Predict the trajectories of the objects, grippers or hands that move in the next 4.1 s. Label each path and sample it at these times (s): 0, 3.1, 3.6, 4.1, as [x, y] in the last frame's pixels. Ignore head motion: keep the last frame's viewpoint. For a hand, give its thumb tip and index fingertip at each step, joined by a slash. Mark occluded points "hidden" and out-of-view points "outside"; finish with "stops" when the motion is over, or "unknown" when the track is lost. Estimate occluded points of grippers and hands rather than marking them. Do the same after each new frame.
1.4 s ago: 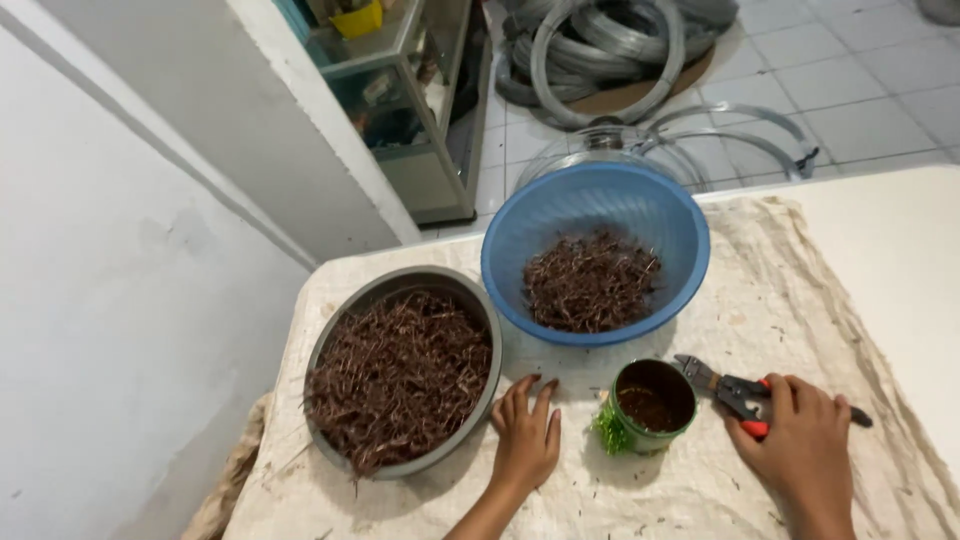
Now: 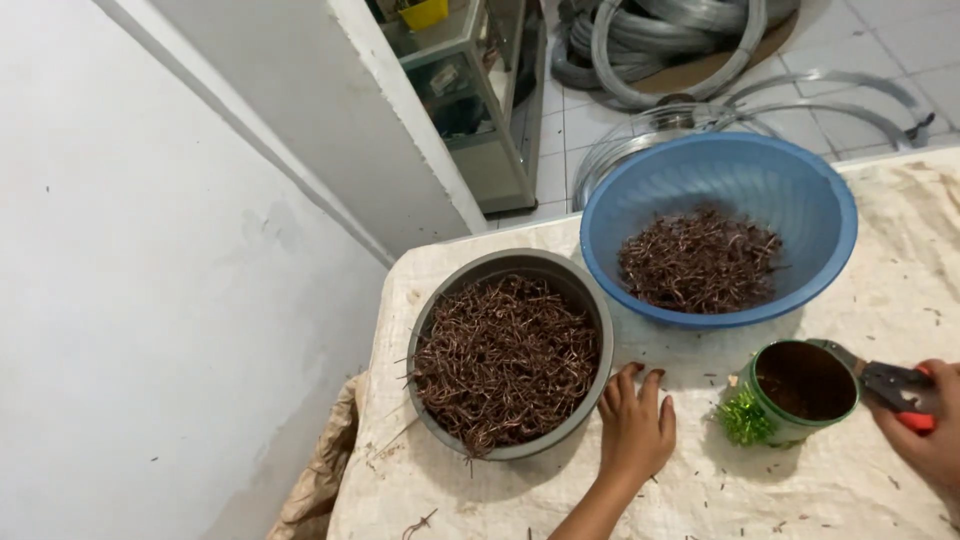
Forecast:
red and black cutting pliers: [900, 390] hidden hidden [881, 275]
left hand: [668, 399]/[660, 376] [538, 347]/[534, 329] [536, 350]/[536, 340] [826, 417]/[767, 291]

